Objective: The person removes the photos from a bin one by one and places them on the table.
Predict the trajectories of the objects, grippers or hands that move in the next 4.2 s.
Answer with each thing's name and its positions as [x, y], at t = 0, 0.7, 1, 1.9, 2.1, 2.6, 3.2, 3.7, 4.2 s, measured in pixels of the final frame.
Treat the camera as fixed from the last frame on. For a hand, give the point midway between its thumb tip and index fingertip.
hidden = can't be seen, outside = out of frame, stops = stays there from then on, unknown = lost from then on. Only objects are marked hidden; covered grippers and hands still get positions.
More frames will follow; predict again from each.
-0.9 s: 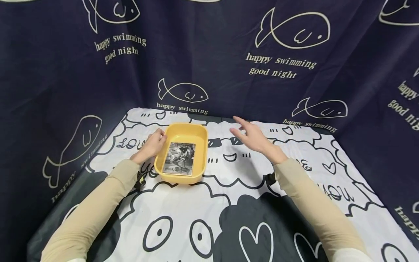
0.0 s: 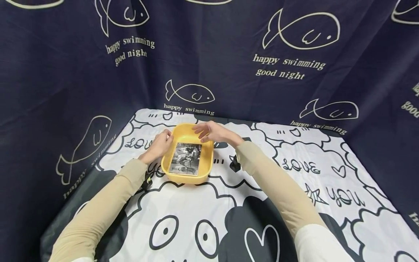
right hand: [201, 136] [200, 143] [200, 144] [203, 151] [202, 152] [202, 152] [200, 150] [199, 147] [198, 144]

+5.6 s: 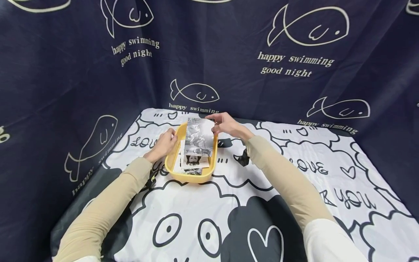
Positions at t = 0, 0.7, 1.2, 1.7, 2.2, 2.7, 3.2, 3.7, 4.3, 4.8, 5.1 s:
dark black-and-white photo: [199, 137] [225, 125] [256, 127] [277, 135] [302, 140] [309, 143] [309, 143] [308, 145] [304, 148] stops
right hand: [213, 124] [240, 114] [270, 116] [291, 123] [312, 128] [318, 131] [318, 133] [319, 134] [314, 129] [294, 123] [284, 123]

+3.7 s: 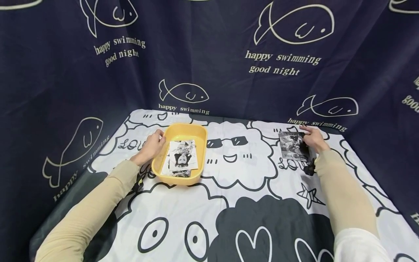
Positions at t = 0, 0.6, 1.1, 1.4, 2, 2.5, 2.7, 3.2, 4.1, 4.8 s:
right hand: [308, 133] [303, 128] [283, 122] [273, 122] [246, 123] [218, 126] [208, 127] [193, 135] [196, 140] [198, 145]

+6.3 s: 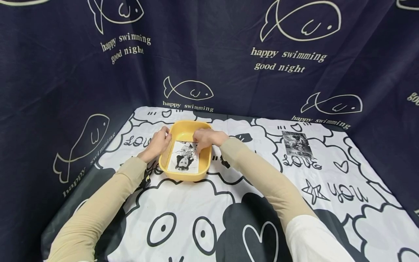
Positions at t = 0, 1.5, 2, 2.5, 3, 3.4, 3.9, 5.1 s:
mostly white portrait photo: [185, 156] [183, 153] [184, 152] [184, 151] [189, 140] [204, 129] [233, 127] [271, 136]
right hand: [200, 149] [195, 143] [195, 141] [195, 139] [203, 129] [219, 120] [248, 119] [283, 126]

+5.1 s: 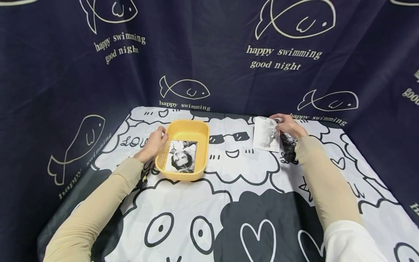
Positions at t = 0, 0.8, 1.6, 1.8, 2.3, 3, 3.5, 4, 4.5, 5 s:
right hand: [279, 124] [276, 124] [269, 121] [264, 119] [243, 118] [211, 124] [192, 133] [194, 140] [196, 144] [198, 150]

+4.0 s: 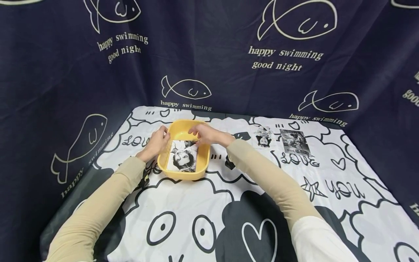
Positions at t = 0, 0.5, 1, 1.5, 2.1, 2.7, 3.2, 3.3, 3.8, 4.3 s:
close-up portrait photo of a dark-haired woman: [183, 156] [183, 156] [182, 156] [182, 156] [182, 155] [182, 155] [181, 153] [182, 152] [183, 148] [185, 144]
right hand: [196, 139] [197, 143] [200, 150] [198, 148] [198, 150] [197, 151] [194, 147] [194, 144] [193, 137] [196, 132]

